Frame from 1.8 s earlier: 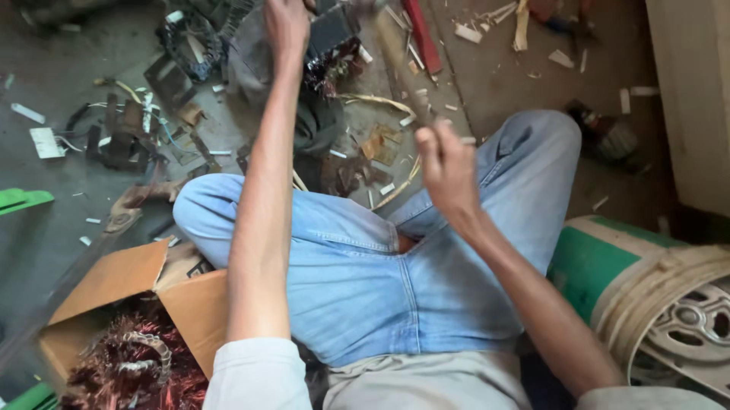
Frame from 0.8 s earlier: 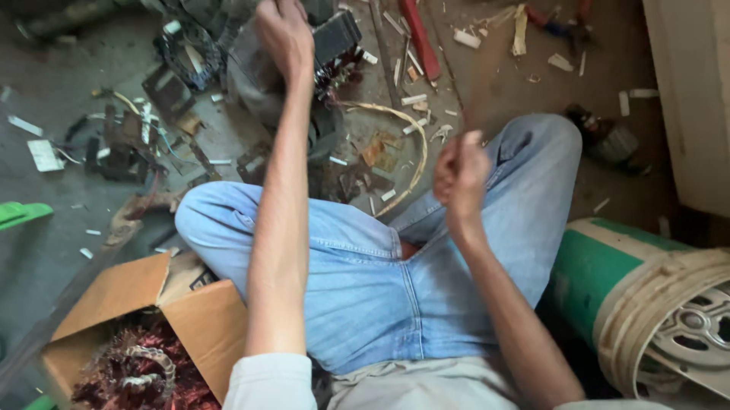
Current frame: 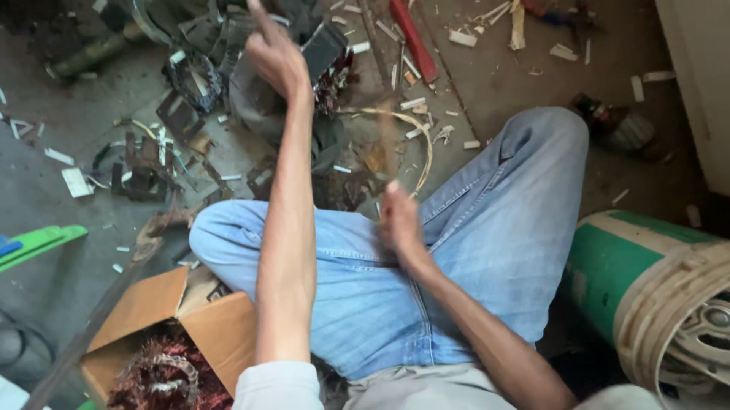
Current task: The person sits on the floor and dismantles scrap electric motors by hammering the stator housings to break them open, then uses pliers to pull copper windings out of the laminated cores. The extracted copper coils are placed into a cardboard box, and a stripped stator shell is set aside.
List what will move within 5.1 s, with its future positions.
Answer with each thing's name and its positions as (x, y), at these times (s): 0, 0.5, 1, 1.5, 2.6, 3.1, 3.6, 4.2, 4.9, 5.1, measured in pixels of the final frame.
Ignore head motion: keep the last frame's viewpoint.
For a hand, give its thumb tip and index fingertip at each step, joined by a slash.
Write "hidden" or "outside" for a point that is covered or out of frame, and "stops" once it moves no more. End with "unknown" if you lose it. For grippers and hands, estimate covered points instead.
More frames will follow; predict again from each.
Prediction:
wooden-handled hammer: (387, 142) (418, 99) (361, 136) (389, 137) hidden hidden (367, 146) (401, 108) (401, 122) (401, 125)
motor stator with copper windings: (324, 57) (313, 59) (309, 64) (309, 66) (314, 69) (312, 73) (314, 82) (309, 83) stops
left hand: outside/(279, 34) outside/(278, 31) outside/(276, 30) outside/(273, 47) (305, 5)/(284, 40) (296, 5)/(280, 40) (301, 21)/(290, 53) (293, 23)/(284, 61) (277, 35)/(283, 67) (286, 29)/(287, 65)
right hand: (399, 175)/(390, 202) (413, 151)/(400, 178) (373, 163)/(372, 187) (402, 168)/(398, 189) (433, 119)/(418, 137) (398, 122)/(395, 149) (384, 175)/(385, 195) (419, 153)/(416, 174) (394, 148)/(383, 172) (416, 164)/(411, 191)

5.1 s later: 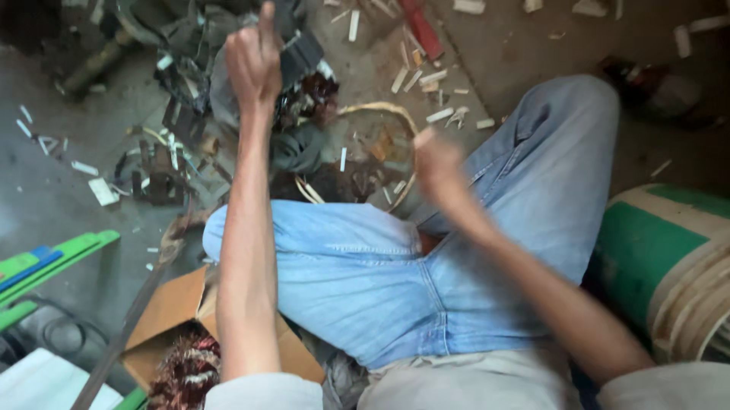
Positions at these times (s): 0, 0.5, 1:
wooden-handled hammer: (405, 100) (457, 63) (463, 45)
left hand: (267, 9)/(277, 48) (241, 1)/(258, 44) (251, 13)/(258, 57)
right hand: (424, 141)/(421, 170) (468, 105)/(459, 135) (457, 97)/(448, 126)

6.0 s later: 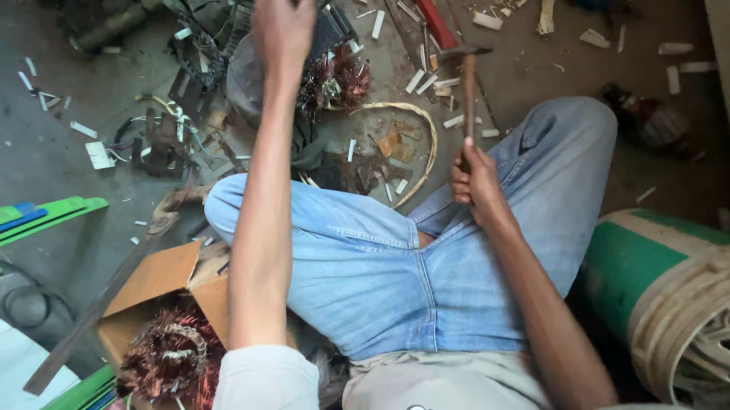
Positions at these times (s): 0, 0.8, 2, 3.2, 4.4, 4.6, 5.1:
wooden-handled hammer: (469, 99) (457, 89) (451, 84) (445, 68) (452, 79) (453, 81) (507, 31)
motor stator with copper windings: hidden (329, 37) (325, 35) (316, 24) (342, 31) (343, 42) (357, 31)
right hand: (470, 139)/(460, 163) (453, 125)/(455, 146) (446, 124)/(450, 141) (441, 88)/(438, 119) (453, 113)/(443, 127) (457, 117)/(447, 132) (526, 88)/(499, 123)

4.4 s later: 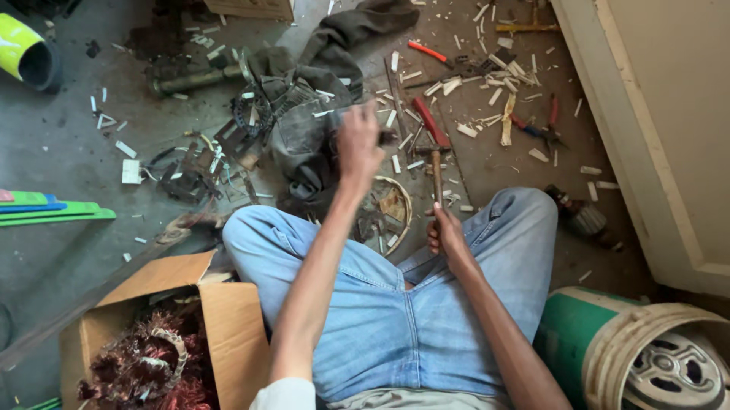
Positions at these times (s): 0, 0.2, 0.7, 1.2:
wooden-handled hammer: (437, 179) (437, 180) (480, 150) (445, 151)
motor stator with copper windings: (363, 130) (364, 136) (373, 132) (385, 132)
left hand: (372, 140)/(369, 103) (393, 143)/(376, 100) (356, 86)/(366, 111) (360, 92)/(371, 117)
right hand: (436, 203)/(427, 214) (439, 206)/(429, 218) (492, 188)/(473, 211) (474, 202)/(484, 220)

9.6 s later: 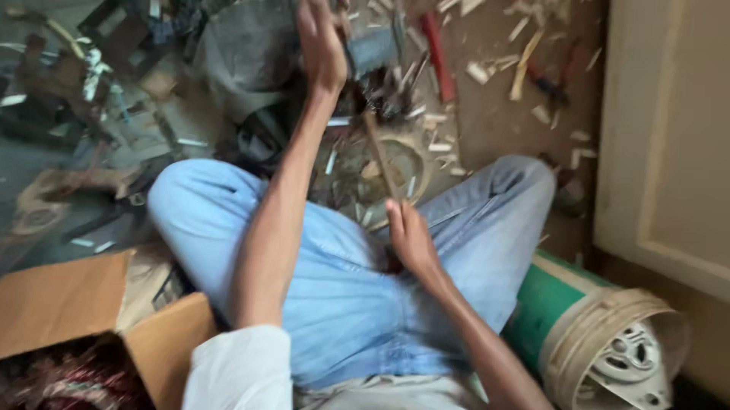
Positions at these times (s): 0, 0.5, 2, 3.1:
wooden-handled hammer: (380, 155) (379, 153) (462, 97) (410, 151)
motor stator with copper windings: (372, 57) hidden (365, 68) (370, 78)
right hand: (400, 198)/(399, 214) (413, 186)/(411, 208) (489, 185)/(486, 208) (459, 188)/(464, 203)

